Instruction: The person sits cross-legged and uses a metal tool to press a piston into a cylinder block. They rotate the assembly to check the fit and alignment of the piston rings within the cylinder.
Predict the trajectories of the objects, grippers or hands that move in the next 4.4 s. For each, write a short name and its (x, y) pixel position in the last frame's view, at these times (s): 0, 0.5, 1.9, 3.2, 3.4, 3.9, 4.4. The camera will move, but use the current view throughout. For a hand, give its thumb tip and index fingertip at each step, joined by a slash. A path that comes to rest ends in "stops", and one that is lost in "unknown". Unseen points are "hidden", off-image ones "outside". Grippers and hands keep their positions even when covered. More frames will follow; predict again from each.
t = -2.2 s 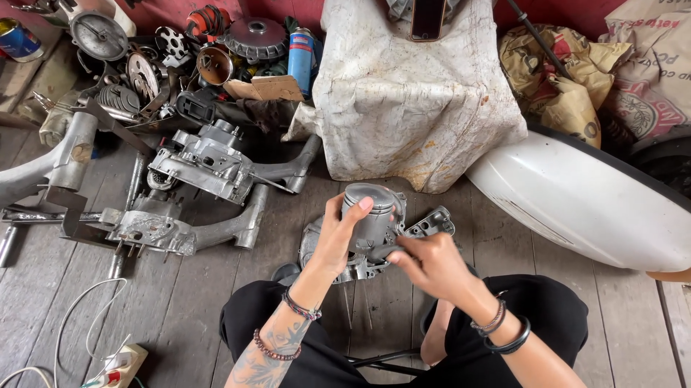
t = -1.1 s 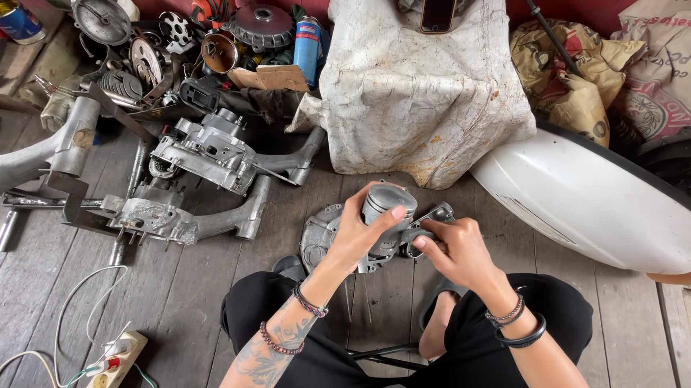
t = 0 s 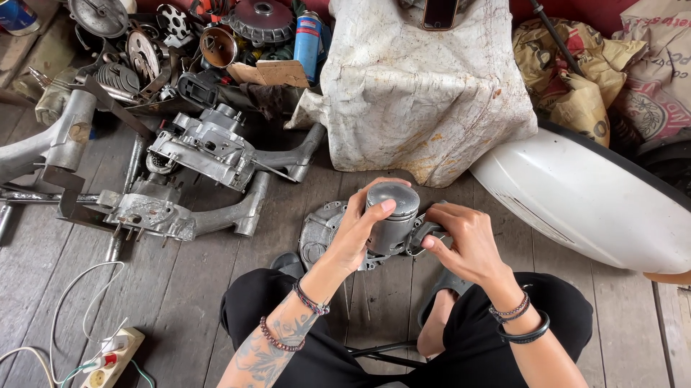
long dark metal tool: (441, 225) (454, 217) (454, 225) (459, 225) stops
left hand: (396, 202)/(409, 185) (403, 207)/(410, 183) (390, 198)/(403, 183) (398, 215)/(398, 178) (398, 214)/(397, 177) (392, 213)/(397, 177) (396, 214)/(401, 183)
right hand: (417, 239)/(428, 234) (418, 234)/(447, 221) (409, 247)/(444, 229) (410, 255)/(444, 233) (415, 244)/(451, 226) (410, 254)/(444, 232) (411, 254)/(446, 231)

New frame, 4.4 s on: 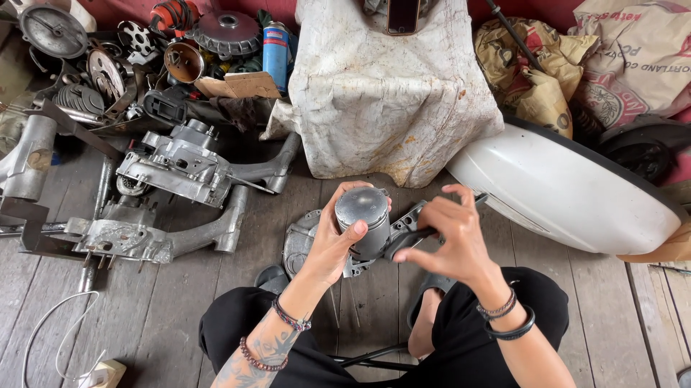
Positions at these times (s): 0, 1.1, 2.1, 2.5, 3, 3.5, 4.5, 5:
silver metal piston: (364, 221) (369, 231) (374, 218) (374, 216) (368, 216) (377, 226) (371, 219) (376, 224)
left hand: (366, 223)/(371, 190) (371, 233)/(389, 206) (378, 216)/(376, 187) (380, 219)/(371, 181) (367, 214)/(371, 193) (388, 237)/(379, 204) (377, 223)/(367, 189) (364, 206)/(384, 187)

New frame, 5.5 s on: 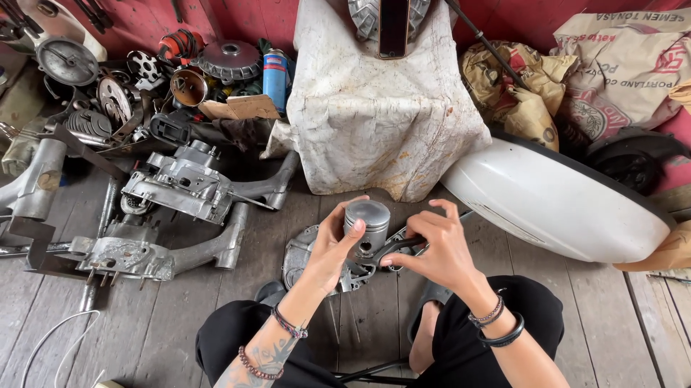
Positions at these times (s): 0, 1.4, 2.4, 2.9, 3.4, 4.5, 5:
silver metal piston: (366, 228) (370, 239) (352, 229) (351, 229) (357, 233) stops
long dark metal tool: (419, 239) (429, 237) (422, 237) (432, 229) (432, 232) (418, 235) (424, 235)
left hand: (364, 220)/(367, 199) (381, 245)/(376, 211) (369, 234)/(334, 204) (373, 231)/(337, 201) (371, 233)/(349, 202) (351, 219)/(345, 194) (356, 222)/(351, 200)
right hand: (378, 263)/(410, 242) (392, 261)/(422, 244) (378, 261)/(414, 243) (380, 251)/(420, 238) (389, 254)/(424, 238) (380, 257)/(409, 242) (379, 257)/(416, 243)

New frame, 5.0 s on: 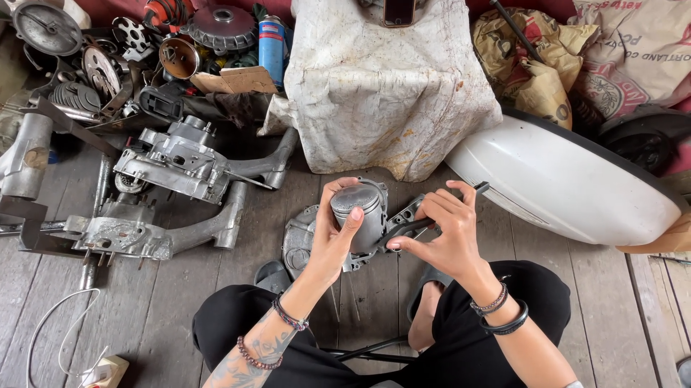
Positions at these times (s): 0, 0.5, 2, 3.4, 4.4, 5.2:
silver metal piston: (358, 217) (366, 217) (377, 229) (379, 230) (381, 233) (377, 239)
long dark metal tool: (430, 220) (424, 227) (443, 220) (451, 212) (449, 214) (435, 228)
left hand: (358, 206)/(353, 182) (372, 212)/(363, 186) (374, 219)/(377, 188) (369, 224)/(381, 198) (373, 233)/(387, 203) (359, 230)/(382, 207)
right hand: (382, 243)/(421, 228) (371, 258)/(409, 236) (389, 252)/(429, 231) (402, 235)/(439, 221) (402, 241)/(438, 223) (399, 265)/(423, 237)

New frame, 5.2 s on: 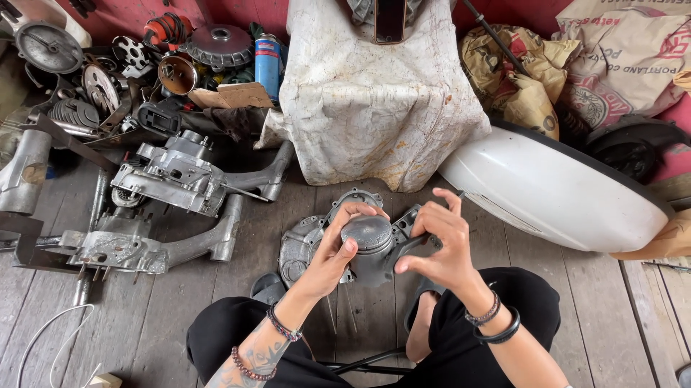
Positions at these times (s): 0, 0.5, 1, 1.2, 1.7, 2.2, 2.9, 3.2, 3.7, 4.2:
silver metal piston: (369, 248) (374, 248) (373, 247) (373, 248) (373, 245) (373, 243) (368, 243) (368, 241) (369, 241) (364, 234)
long dark metal tool: (425, 236) (430, 223) (417, 239) (430, 225) (416, 241) (432, 224) (430, 227) (425, 232) (439, 222) (422, 235)
left hand: (351, 239)/(373, 216) (355, 244)/(372, 225) (353, 239)/(372, 222) (355, 240)/(373, 223) (358, 240)/(374, 221) (356, 239)/(372, 220) (362, 237)/(369, 220) (364, 236)/(369, 217) (364, 233)/(369, 214) (364, 228)/(365, 212)
right hand: (391, 273)/(415, 245) (396, 254)/(425, 230) (385, 283)/(413, 249) (396, 258)/(424, 233) (383, 284)/(409, 250) (392, 251)/(424, 232) (393, 256)/(421, 232) (385, 264)/(417, 238) (393, 245)/(428, 229) (375, 261)/(411, 243)

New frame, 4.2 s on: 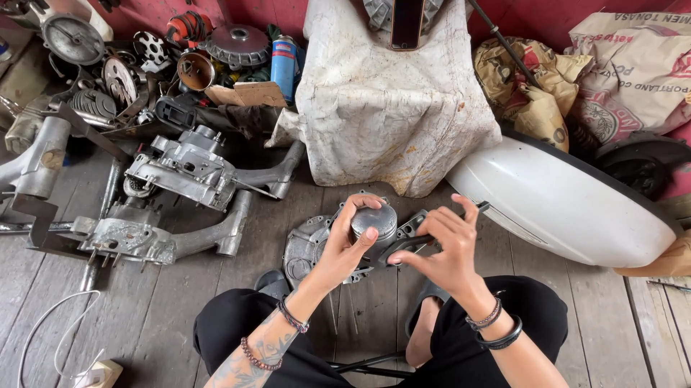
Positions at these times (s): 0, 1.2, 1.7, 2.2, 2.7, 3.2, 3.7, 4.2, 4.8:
silver metal piston: (375, 232) (376, 241) (373, 241) (364, 236) (366, 236) (363, 241) (360, 239) (363, 241) (366, 246)
long dark metal tool: (432, 236) (439, 228) (435, 228) (419, 237) (417, 238) (411, 245) (410, 245) (411, 247) (422, 239)
left hand: (376, 226)/(377, 211) (385, 227)/(390, 208) (378, 223)/(382, 208) (365, 212)/(368, 202) (374, 220)/(367, 201) (371, 215)/(380, 209) (369, 213)/(379, 206) (369, 213)/(379, 207) (380, 223)/(386, 214)
right hand: (385, 260)/(420, 244) (393, 248)/(427, 236) (390, 250)/(424, 238) (377, 257)/(412, 243) (377, 262)/(410, 246) (372, 278)/(403, 254) (372, 276)/(403, 254) (371, 276)/(404, 255) (380, 267)/(412, 246)

